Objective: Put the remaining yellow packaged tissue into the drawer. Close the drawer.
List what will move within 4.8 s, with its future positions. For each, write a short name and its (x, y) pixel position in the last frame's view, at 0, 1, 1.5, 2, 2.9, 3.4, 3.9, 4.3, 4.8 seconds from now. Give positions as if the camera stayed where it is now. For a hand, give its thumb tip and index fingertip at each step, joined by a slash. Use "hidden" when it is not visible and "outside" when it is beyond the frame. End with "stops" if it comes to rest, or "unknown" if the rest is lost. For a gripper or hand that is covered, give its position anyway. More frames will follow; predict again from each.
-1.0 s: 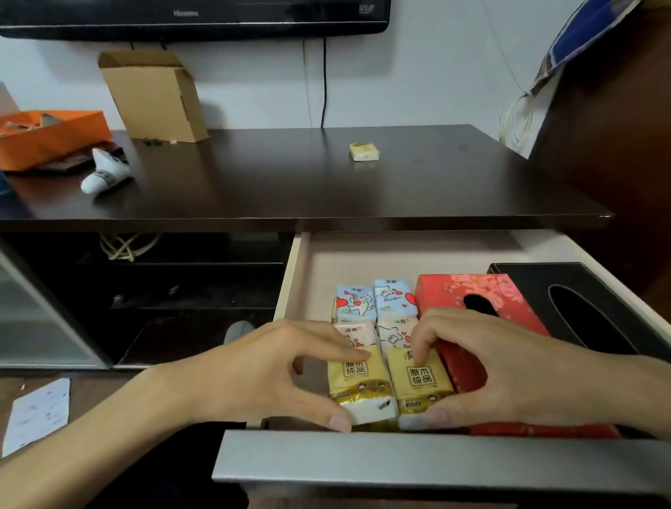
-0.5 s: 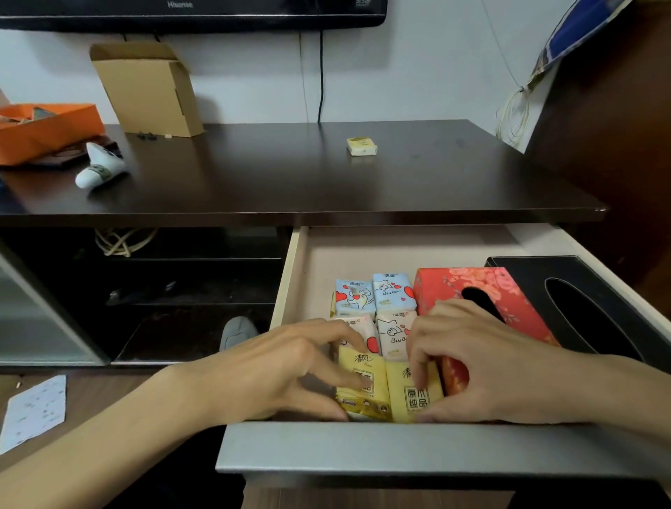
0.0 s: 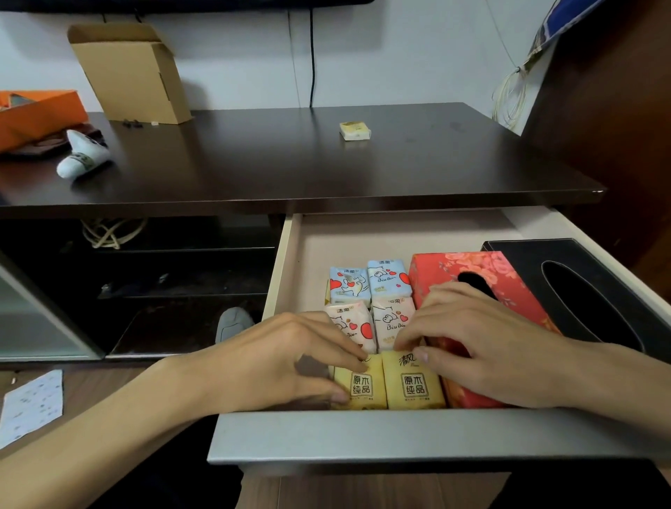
small yellow tissue pack: (354, 131) (354, 131) (354, 131) (362, 128) (379, 170) (355, 236) (345, 271) (355, 266) (355, 266)
left hand: (350, 396)/(370, 363) (360, 280)/(344, 274) (344, 169)/(349, 169) (363, 141)/(359, 131) (319, 200)/(339, 170) (301, 261)/(307, 241) (290, 265)/(296, 241) (290, 265)/(298, 243) (403, 487)/(368, 406)
right hand: (410, 349)/(393, 350) (394, 264)/(375, 261) (407, 165)/(394, 161) (406, 151)/(413, 140) (381, 185)/(386, 179) (356, 265)/(355, 228) (340, 299)/(333, 238) (437, 332)/(414, 278) (589, 452)/(601, 364)

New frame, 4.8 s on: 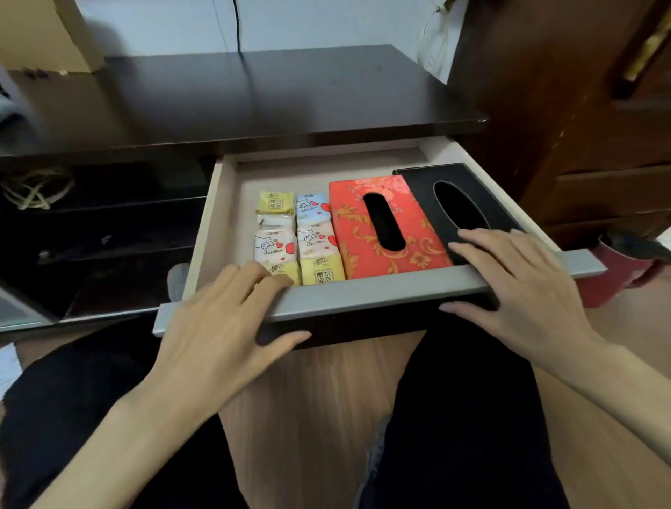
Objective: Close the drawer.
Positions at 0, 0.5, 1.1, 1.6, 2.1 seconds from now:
drawer with silver handle: (367, 247) (356, 210) (341, 185) (344, 192) (335, 194)
left hand: (306, 330)/(285, 288) (300, 256)/(278, 230) (254, 214)/(246, 179) (264, 236)/(242, 185) (257, 214)/(248, 167)
right hand: (445, 303)/(458, 244) (417, 246)/(430, 207) (453, 173)/(461, 151) (416, 194)/(457, 161) (401, 180)/(427, 144)

